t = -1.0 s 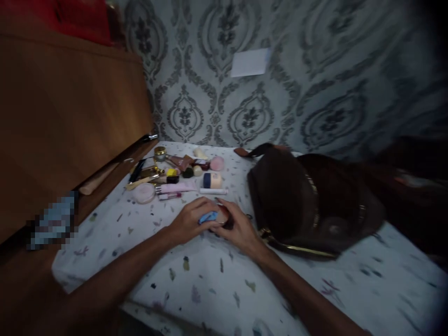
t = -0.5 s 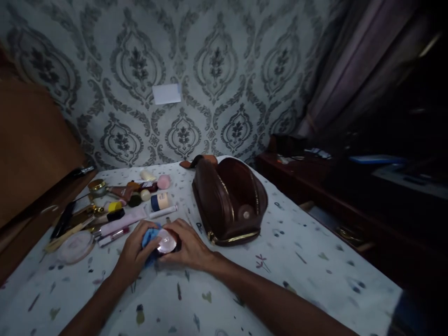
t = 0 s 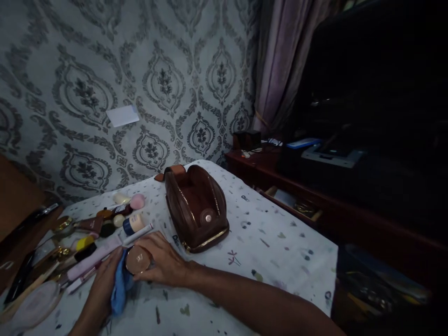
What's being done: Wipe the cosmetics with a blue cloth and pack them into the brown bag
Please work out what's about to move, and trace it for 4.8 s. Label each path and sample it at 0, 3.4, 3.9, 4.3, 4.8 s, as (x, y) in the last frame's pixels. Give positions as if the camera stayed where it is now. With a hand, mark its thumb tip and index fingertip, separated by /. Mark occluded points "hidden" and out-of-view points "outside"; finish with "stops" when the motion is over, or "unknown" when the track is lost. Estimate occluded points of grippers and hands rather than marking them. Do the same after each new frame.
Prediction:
blue cloth: (120, 285) (159, 195) (156, 207) (153, 218) (148, 235)
round jar with rose-gold lid: (138, 260) (181, 187) (181, 187) (181, 187) hidden
left hand: (122, 248)/(127, 248) (167, 178)/(169, 168) (164, 168)/(165, 167) unknown
right hand: (128, 284)/(131, 247) (210, 199)/(211, 184) (218, 197)/(213, 186) (214, 198)/(212, 187) (193, 196)/(202, 205)

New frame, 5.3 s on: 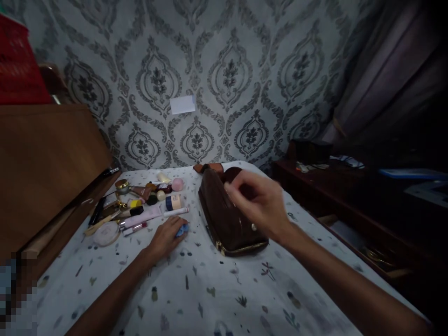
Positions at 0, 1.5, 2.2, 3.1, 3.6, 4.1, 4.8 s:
blue cloth: (182, 231) (164, 221) (163, 222) (156, 226) (143, 242) (148, 236) (158, 219)
amber bottle with white cap: (165, 189) (165, 189) (164, 189) (159, 186) (162, 228) (163, 232) (165, 236)
left hand: (185, 231)/(187, 227) (161, 223)/(165, 217) (161, 223)/(164, 217) (154, 212)/(155, 212) (148, 209)/(153, 215) (142, 207)/(151, 209) (159, 221)/(162, 216)
right hand: (225, 188)/(233, 200) (175, 181)/(182, 175) (169, 189)/(171, 185) (158, 190)/(162, 182) (160, 239)/(160, 221) (158, 244)/(160, 227) (157, 242)/(161, 223)

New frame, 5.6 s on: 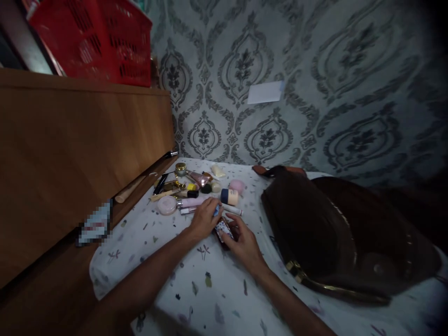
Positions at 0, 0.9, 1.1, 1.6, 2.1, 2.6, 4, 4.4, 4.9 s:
blue cloth: (216, 211) (221, 216) (221, 215) (215, 208) hidden hidden hidden (174, 221) (189, 219)
amber bottle with white cap: (224, 231) (235, 229) (233, 232) (233, 230) (233, 229) (234, 229) (236, 227) (238, 224) (238, 225)
metallic rose-pink tube: (200, 178) (200, 178) (200, 178) (200, 178) (203, 177) (206, 176) (214, 191) stops
pale pink tube with silver cap: (193, 202) (193, 202) (193, 202) (193, 202) (193, 202) hidden (201, 204) (198, 204) (207, 219)
slim pink lip gloss: (188, 210) (188, 210) (188, 210) (188, 210) (188, 210) hidden (193, 218) (190, 219) (198, 213)
left hand: (221, 208)/(222, 209) (226, 216)/(231, 212) (226, 214)/(230, 212) (219, 204)/(220, 204) (205, 187)/(209, 176) (215, 192)/(221, 182) (202, 209)/(193, 206) (196, 210)/(188, 203) (191, 223)/(190, 217)
right hand: (220, 230)/(223, 216) (231, 230)/(231, 218) (231, 238)/(229, 219) (235, 237)/(230, 221) (236, 239)/(230, 222) (235, 237)/(231, 220) (236, 235)/(233, 220) (238, 232)/(236, 218) (239, 232)/(237, 218)

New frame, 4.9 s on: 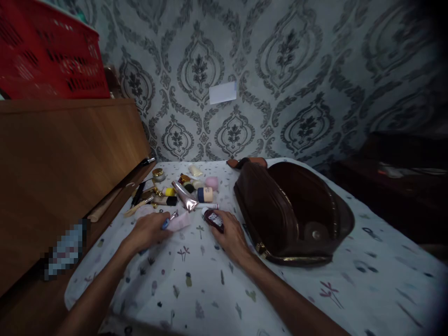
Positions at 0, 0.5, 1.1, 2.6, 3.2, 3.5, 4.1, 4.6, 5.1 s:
blue cloth: (166, 224) (177, 217) (197, 233) (208, 233) (206, 240) (199, 230) (203, 239) (203, 240) (199, 229)
amber bottle with white cap: (214, 219) (214, 219) (216, 219) (215, 219) (219, 213) (211, 224) (223, 214) (220, 221) (216, 219)
pale pink tube with silver cap: (179, 221) (187, 214) (174, 214) stops
slim pink lip gloss: (172, 217) (166, 215) (159, 213) stops
left hand: (168, 227)/(167, 222) (179, 219)/(179, 215) (204, 202)/(206, 208) (209, 220)/(210, 202) (211, 226)/(213, 227) (200, 212)/(200, 209) (211, 224)/(211, 226) (213, 227)/(215, 227) (203, 213)/(204, 213)
right hand: (214, 226)/(212, 213) (215, 227)/(212, 213) (209, 225)/(210, 209) (212, 218)/(208, 209) (221, 210)/(218, 207) (215, 215)/(211, 208) (225, 209)/(221, 209) (218, 212)/(217, 213) (219, 209)/(215, 208)

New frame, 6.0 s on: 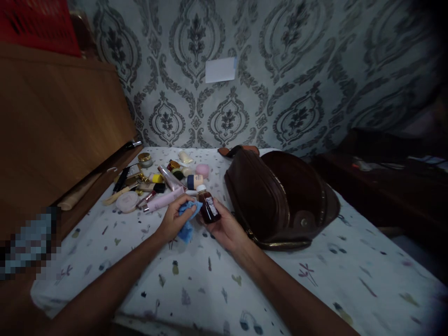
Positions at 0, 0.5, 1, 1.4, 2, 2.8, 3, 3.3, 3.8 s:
blue cloth: (187, 221) (186, 218) (187, 217) (190, 223) (197, 229) (224, 203) (250, 190) (264, 177) (258, 186)
amber bottle with white cap: (208, 206) (202, 211) (203, 207) (207, 203) (209, 203) (267, 196) (294, 174) (309, 159) (278, 163)
left hand: (197, 205)/(196, 207) (192, 201)/(192, 201) (192, 202)/(194, 197) (199, 205)/(201, 205) (206, 221)/(203, 210) (241, 193)/(226, 184) (270, 181)/(251, 175) (283, 166)/(267, 159) (262, 183)/(264, 174)
right hand: (211, 196)/(208, 197) (203, 204)/(197, 204) (207, 199)/(201, 197) (212, 196)/(211, 193) (206, 207)/(211, 190) (287, 208)/(289, 166) (325, 183)/(326, 149) (336, 163)/(336, 136) (292, 169)/(286, 155)

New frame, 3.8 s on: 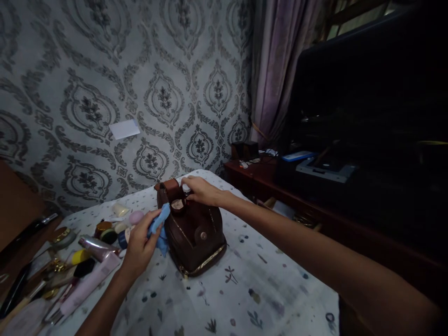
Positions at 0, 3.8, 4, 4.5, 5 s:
blue cloth: (160, 227) (131, 273) (118, 260) (101, 278) (113, 275)
left hand: (161, 224)/(165, 212) (126, 272)/(136, 255) (109, 272)/(119, 251) (103, 272)/(106, 257) (104, 282)/(117, 270)
right hand: (189, 196)/(182, 187) outside (116, 296)/(95, 317) (134, 254)/(130, 241) (124, 235)/(130, 226)

